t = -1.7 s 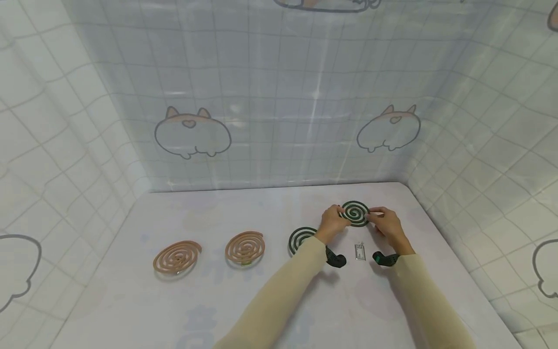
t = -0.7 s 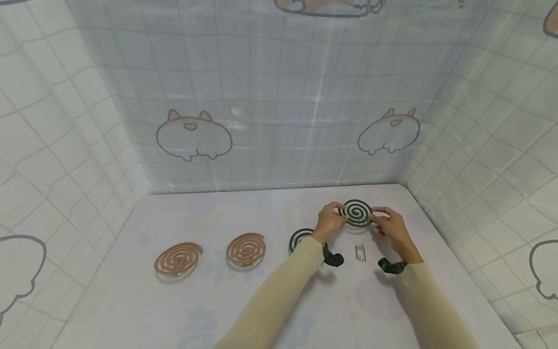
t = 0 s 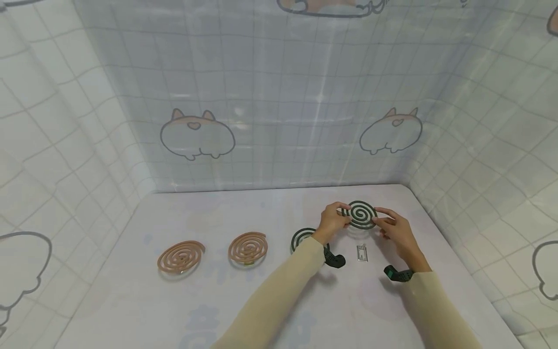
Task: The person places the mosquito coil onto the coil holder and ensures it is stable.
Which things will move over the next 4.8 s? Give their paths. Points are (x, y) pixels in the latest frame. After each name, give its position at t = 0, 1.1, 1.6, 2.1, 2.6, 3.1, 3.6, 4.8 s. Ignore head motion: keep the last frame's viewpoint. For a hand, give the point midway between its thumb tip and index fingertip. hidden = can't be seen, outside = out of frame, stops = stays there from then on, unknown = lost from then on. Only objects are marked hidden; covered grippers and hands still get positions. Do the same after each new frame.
dark green spiral mosquito coil: (360, 215) (364, 222) (366, 225) (367, 228) (368, 232) (369, 238) (367, 241) (366, 242)
left hand: (346, 215) (349, 222) (352, 227) (354, 231) (355, 236) (356, 242) (356, 246) (356, 247)
right hand: (369, 214) (373, 222) (375, 226) (376, 229) (377, 232) (378, 237) (376, 240) (375, 241)

